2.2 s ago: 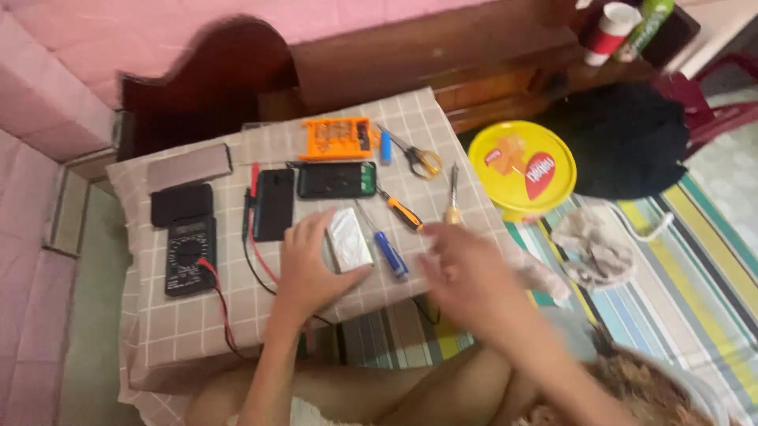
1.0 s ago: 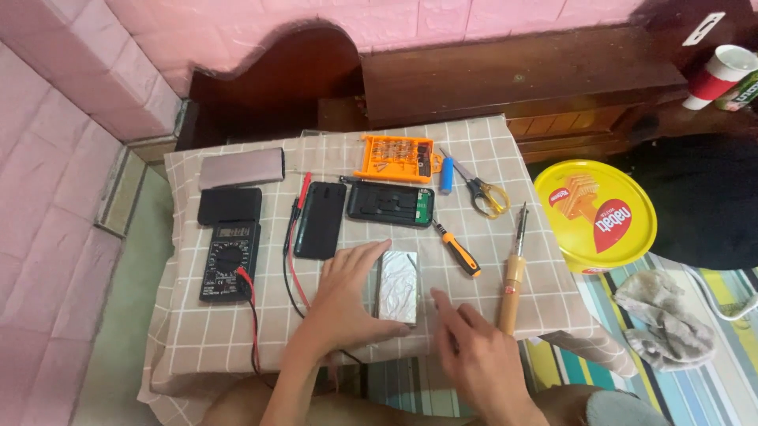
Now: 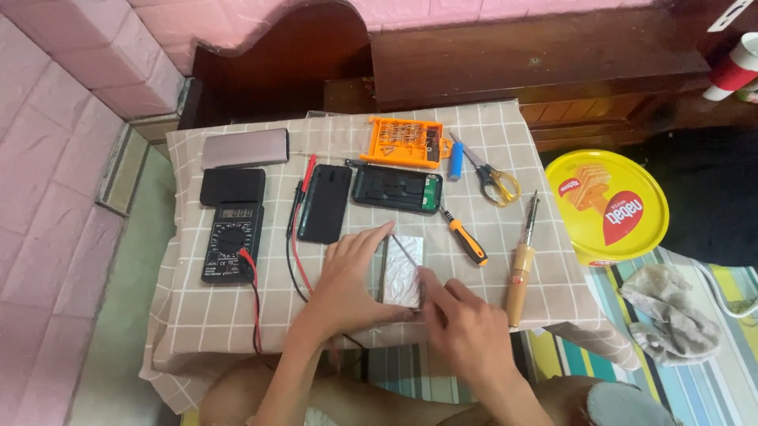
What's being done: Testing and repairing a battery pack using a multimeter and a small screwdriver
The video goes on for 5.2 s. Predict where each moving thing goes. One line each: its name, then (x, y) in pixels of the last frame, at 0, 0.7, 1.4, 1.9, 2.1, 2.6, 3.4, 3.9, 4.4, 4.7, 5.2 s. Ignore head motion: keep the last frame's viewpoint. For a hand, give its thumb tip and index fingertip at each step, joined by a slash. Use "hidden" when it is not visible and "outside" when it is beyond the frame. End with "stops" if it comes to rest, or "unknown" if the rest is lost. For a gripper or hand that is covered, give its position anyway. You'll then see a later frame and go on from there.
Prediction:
blue-handled long screwdriver: (425, 278) (436, 291) (425, 302) (439, 291) (429, 293) (442, 280) (433, 282) (434, 283) (434, 286) (434, 286) (416, 295)
right hand: (429, 308)/(419, 272) (443, 312)/(433, 280) (439, 331)/(429, 294) (441, 316)/(440, 279) (433, 319)/(428, 283) (445, 303)/(443, 269) (435, 309)/(431, 273) (436, 308)/(431, 275) (437, 312)/(433, 280) (440, 314)/(431, 280) (430, 322)/(418, 288)

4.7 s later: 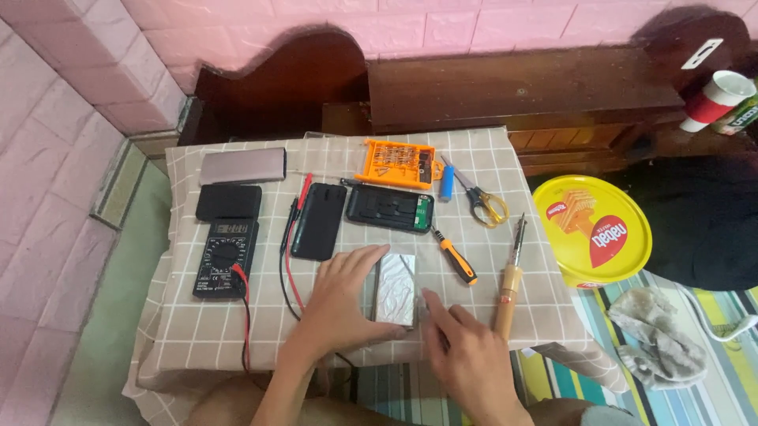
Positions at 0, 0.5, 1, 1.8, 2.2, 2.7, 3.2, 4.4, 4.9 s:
blue-handled long screwdriver: (426, 303) (408, 312) (430, 303) (426, 313) (415, 311) (431, 308) (436, 309) (427, 304) (416, 303)
right hand: (431, 331)/(423, 297) (422, 339)/(410, 305) (434, 336)/(425, 304) (431, 344)/(422, 306) (426, 340)/(417, 306) (434, 338)/(428, 302) (437, 342)/(429, 305) (428, 337)/(418, 302) (424, 331)/(412, 297)

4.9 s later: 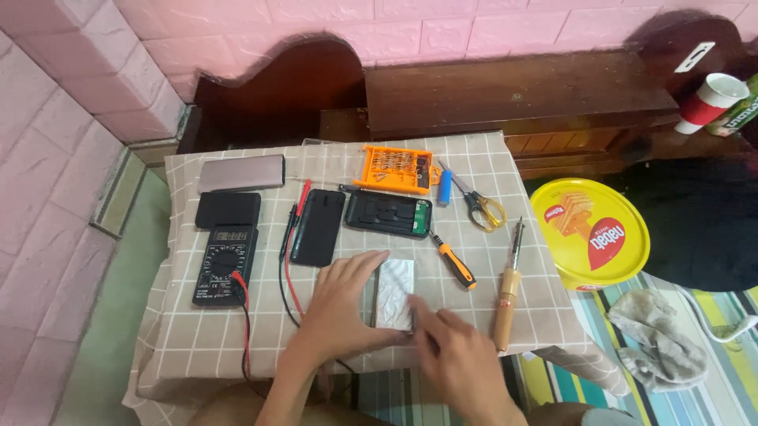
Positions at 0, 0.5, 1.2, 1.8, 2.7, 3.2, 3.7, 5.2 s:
silver foil battery cell: (394, 295) (394, 294) (395, 295) (395, 293) (384, 305) (382, 293) (403, 318) (397, 300)
blue-handled long screwdriver: (416, 306) (407, 307) (429, 328) (419, 334) (439, 281) (435, 282) (440, 285) (440, 285)
wooden-handled soldering iron: (510, 284) (510, 284) (510, 284) (510, 284) (510, 284) (510, 284) (510, 284) (478, 337)
left hand: (403, 342)/(387, 253) (407, 346)/(386, 250) (406, 347)/(387, 254) (406, 345)/(388, 253) (387, 302)/(366, 251) (368, 288)/(346, 281) (382, 322)/(354, 292) (406, 309)/(384, 267)
right hand: (423, 334)/(412, 301) (418, 334)/(408, 302) (436, 359)/(425, 325) (434, 366)/(421, 327) (440, 304)/(455, 278) (443, 309)/(449, 286) (429, 322)/(424, 301) (467, 341)/(464, 330)

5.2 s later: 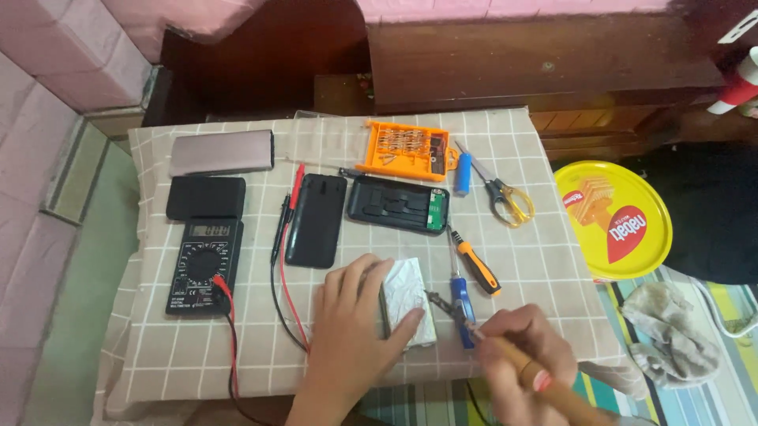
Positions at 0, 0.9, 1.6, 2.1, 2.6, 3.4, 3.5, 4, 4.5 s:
silver foil battery cell: (407, 303) (408, 300) (407, 300) (408, 301) (408, 302) (401, 317) (400, 326) (409, 379) (396, 364)
wooden-handled soldering iron: (503, 349) (467, 351) (468, 349) (463, 354) (541, 357) (528, 291) (530, 292) (546, 293) (546, 293)
left hand: (419, 314)/(392, 265) (422, 317)/(395, 266) (435, 334)/(395, 264) (434, 338)/(395, 264) (432, 337)/(392, 263) (428, 370)/(397, 271) (432, 385)/(392, 278) (334, 359)/(426, 330) (400, 387)/(398, 325)
right hand: (490, 352)/(486, 340) (444, 357)/(453, 352) (451, 356)/(457, 351) (442, 355)/(451, 356) (512, 333)/(520, 325) (547, 299)/(528, 262) (555, 300)/(542, 262) (464, 381)/(450, 324) (437, 370)/(431, 339)

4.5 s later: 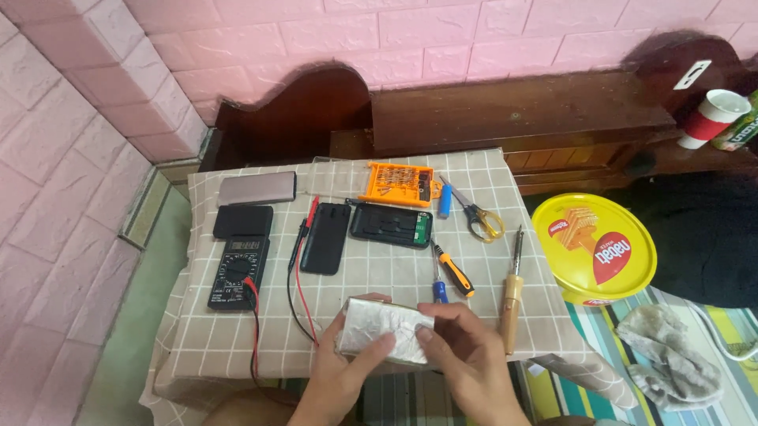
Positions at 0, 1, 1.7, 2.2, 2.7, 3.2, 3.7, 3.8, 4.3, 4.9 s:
silver foil battery cell: (386, 331) (374, 309) (390, 304) (385, 303) stops
orange and black screwdriver: (452, 271) (452, 271) (459, 262) (419, 321) (410, 309) (413, 319) (410, 309) (411, 313) (408, 309) (412, 320)
left hand: (386, 343)/(388, 302) (383, 302)/(363, 278) (404, 307)/(386, 272) (393, 305)/(386, 273) stops
right hand: (420, 339)/(416, 316) (435, 323)/(448, 308) (464, 280)/(474, 271) (414, 340)/(425, 331) (401, 325)/(412, 322) (400, 331)/(412, 331) (401, 329)/(413, 326) (400, 332)/(415, 329) (398, 334)/(412, 328) (403, 340)/(416, 331)

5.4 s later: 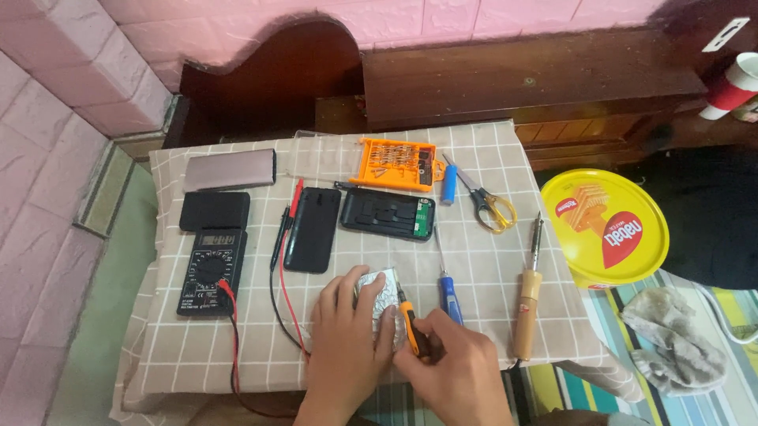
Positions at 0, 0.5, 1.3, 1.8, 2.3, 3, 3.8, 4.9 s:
orange and black screwdriver: (411, 325) (410, 318) (456, 332) (426, 371) (429, 374) (429, 384) (421, 360) (492, 308)
left hand: (391, 314)/(382, 280) (391, 316)/(381, 279) (400, 329)/(385, 278) (394, 319)/(386, 276) (392, 315)/(385, 275) (392, 313)/(385, 276) (393, 316)/(385, 280) (424, 361)/(373, 269)
right hand: (402, 350)/(415, 338) (402, 346)/(413, 331) (463, 346)/(465, 331) (419, 392)/(433, 369) (421, 391)/(435, 378) (418, 398)/(433, 395) (411, 386)/(426, 373) (483, 326)/(497, 308)

